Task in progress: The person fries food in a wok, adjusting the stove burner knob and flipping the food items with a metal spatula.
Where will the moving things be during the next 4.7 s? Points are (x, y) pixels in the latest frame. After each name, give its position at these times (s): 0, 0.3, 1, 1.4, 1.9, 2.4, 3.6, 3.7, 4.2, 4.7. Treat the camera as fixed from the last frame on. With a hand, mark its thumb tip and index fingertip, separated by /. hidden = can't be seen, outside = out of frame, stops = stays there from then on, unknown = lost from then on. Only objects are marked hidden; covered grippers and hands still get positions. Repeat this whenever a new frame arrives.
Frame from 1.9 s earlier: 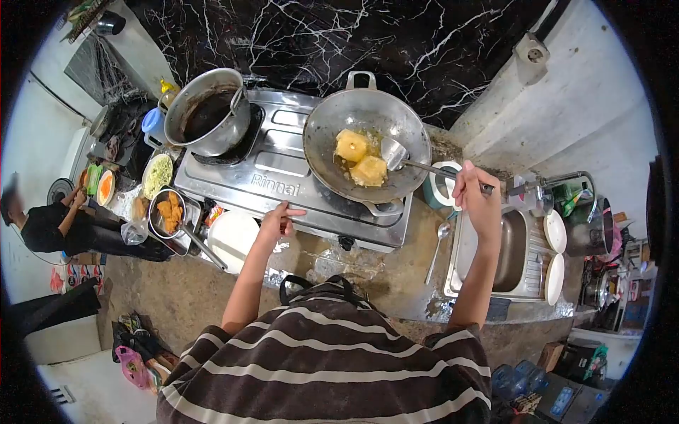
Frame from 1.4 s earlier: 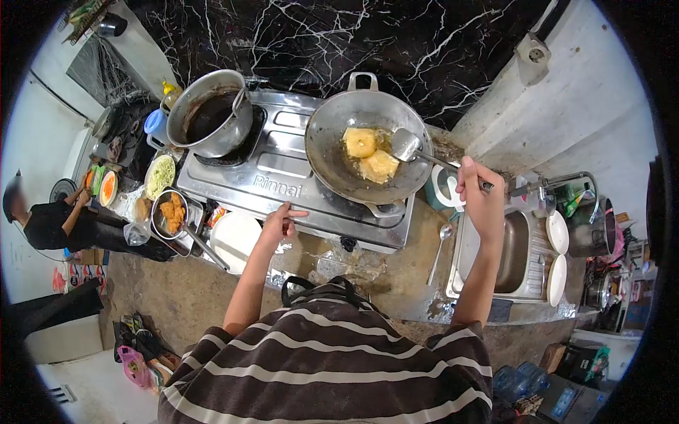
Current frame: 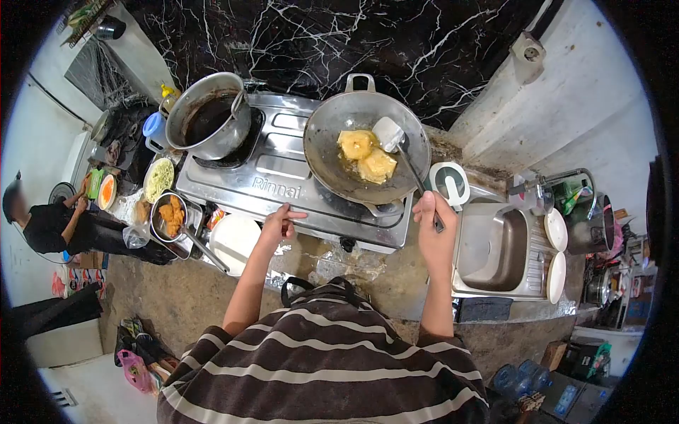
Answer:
metal spatula: (411, 167) (416, 168) (408, 167) (410, 167) (410, 168) (415, 166) (416, 180) (417, 181) (416, 198) (395, 205)
right hand: (425, 195)/(423, 206) (424, 195)/(422, 208) (422, 194)/(416, 208) (423, 195)/(414, 212) (424, 196)/(416, 210) (427, 194)/(418, 209) (431, 206)/(421, 220) (432, 211)/(420, 226) (432, 241)/(422, 250) (409, 251)/(415, 253)

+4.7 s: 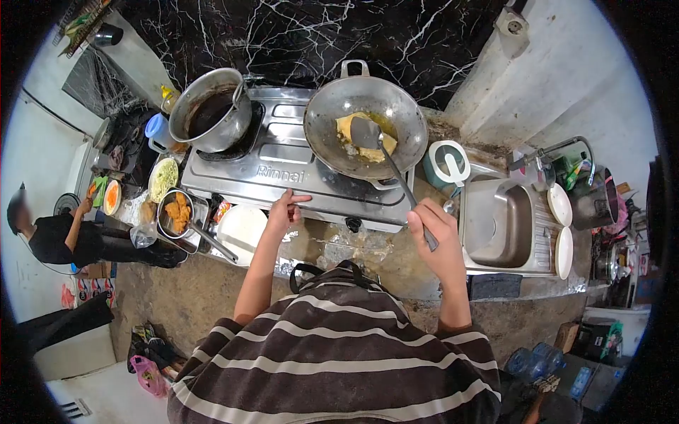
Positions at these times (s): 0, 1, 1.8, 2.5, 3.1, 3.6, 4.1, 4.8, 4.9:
metal spatula: (395, 171) (411, 202) (415, 207) (409, 206) (415, 208) (411, 209) (418, 209) stops
left hand: (288, 189)/(308, 199) (288, 187)/(298, 193) (350, 220)/(346, 230) (348, 224)/(347, 228) (350, 227)/(349, 230) stops
right hand: (413, 213)/(419, 217) (404, 263)/(410, 258) (420, 261)/(417, 254) (414, 259)/(409, 249) (419, 259)/(416, 253) (414, 268)/(414, 256) (420, 268)/(420, 256) stops

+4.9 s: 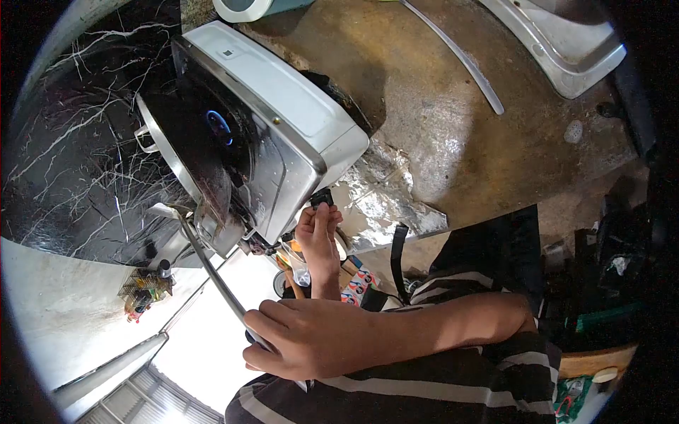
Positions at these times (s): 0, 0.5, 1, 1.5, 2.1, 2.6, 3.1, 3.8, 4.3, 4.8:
metal spatula: (212, 273) (214, 273) (217, 271) (219, 267) (220, 266) (217, 268) (177, 310) (147, 347) (133, 304) (110, 252)
left hand: (320, 207)/(325, 210) (310, 209)/(321, 205) (309, 210)/(322, 206) (309, 209)/(322, 204) (312, 208)/(324, 207) (318, 203)/(326, 207) (308, 216)/(317, 218) (285, 243)/(268, 238) (313, 250)/(278, 239) (314, 248)/(284, 236)
right hand: (274, 363)/(269, 343) (275, 365)/(270, 343) (278, 360)/(275, 339) (280, 358)/(276, 337) (280, 356)/(277, 335) (278, 359)/(276, 339) (228, 387)/(227, 374) (185, 376)/(184, 375) (143, 337)/(147, 327) (78, 271)/(88, 258)

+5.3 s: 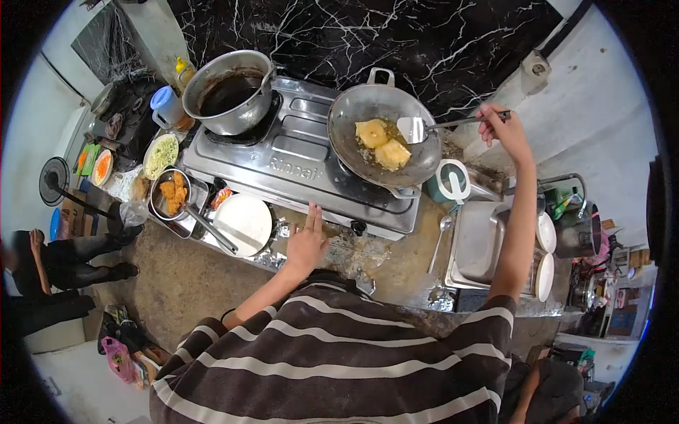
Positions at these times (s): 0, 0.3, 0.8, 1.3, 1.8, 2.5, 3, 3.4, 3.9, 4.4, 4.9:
metal spatula: (448, 124) (435, 122) (434, 136) (447, 152) (433, 162) (434, 160) (439, 160) (423, 175) (424, 183) (429, 167) (418, 158)
yellow battered fritter: (392, 155) (392, 155) (392, 155) (392, 155) (392, 155) (392, 155) (392, 155) (392, 155) (392, 155) (403, 148) (409, 145)
right hand: (485, 105)/(479, 117) (482, 102)/(472, 113) (474, 126)/(465, 139) (464, 178)/(458, 184) (449, 192)/(446, 193) (448, 191)/(445, 195) (453, 202)/(446, 208) (443, 216)/(441, 219) (434, 223)/(435, 222) (432, 205)/(432, 203) (414, 196)/(416, 193)

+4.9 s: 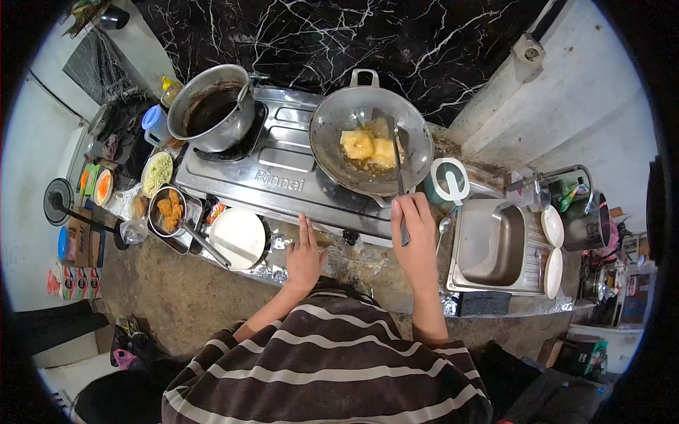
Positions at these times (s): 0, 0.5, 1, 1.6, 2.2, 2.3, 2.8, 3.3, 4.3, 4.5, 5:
metal spatula: (398, 165) (384, 164) (385, 179) (395, 192) (427, 185) (425, 188) (405, 198) (413, 198) (415, 197) (411, 204) (395, 202)
yellow battered fritter: (358, 144) (355, 148) (354, 159) stops
right hand: (395, 207)/(398, 204) (382, 200)/(387, 199) (383, 225)/(388, 220) (396, 237)/(399, 233) (438, 228)/(434, 232) (448, 227)/(437, 233) (452, 230)/(433, 234) (447, 233)/(430, 235) (456, 238)/(438, 248) (453, 248)/(433, 257) (433, 250)/(412, 259)

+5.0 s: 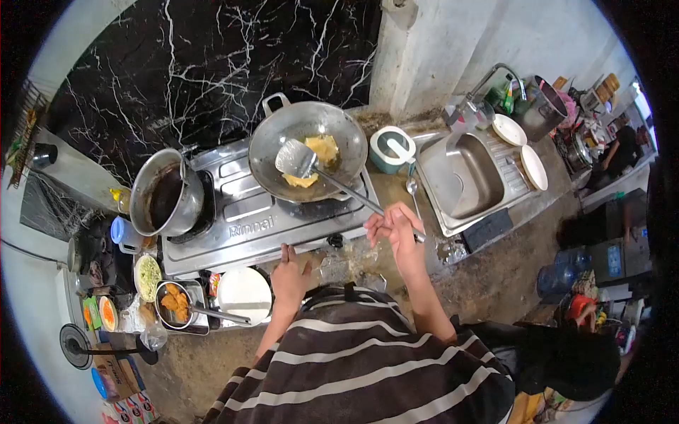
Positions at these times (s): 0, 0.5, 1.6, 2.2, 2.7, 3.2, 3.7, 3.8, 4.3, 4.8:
metal spatula: (344, 189) (327, 193) (366, 206) (397, 228) (394, 229) (387, 225) (387, 222) (386, 222) (381, 216) (373, 217)
left hand: (308, 265)/(288, 248) (307, 261)/(286, 246) (318, 266)/(320, 271) (347, 270)/(345, 279) (346, 269)/(343, 278) (346, 269)/(342, 280) (349, 269)/(342, 279) (348, 269)/(341, 279) (347, 268)/(339, 276) (343, 265)/(337, 274)
right hand: (397, 209)/(385, 226) (379, 216)/(367, 231) (422, 237)/(405, 254) (439, 251)/(422, 270) (429, 250)/(412, 269) (422, 246)/(407, 267) (424, 243)/(407, 265) (423, 245)/(408, 265) (415, 239)/(404, 259) (407, 238)/(397, 257)

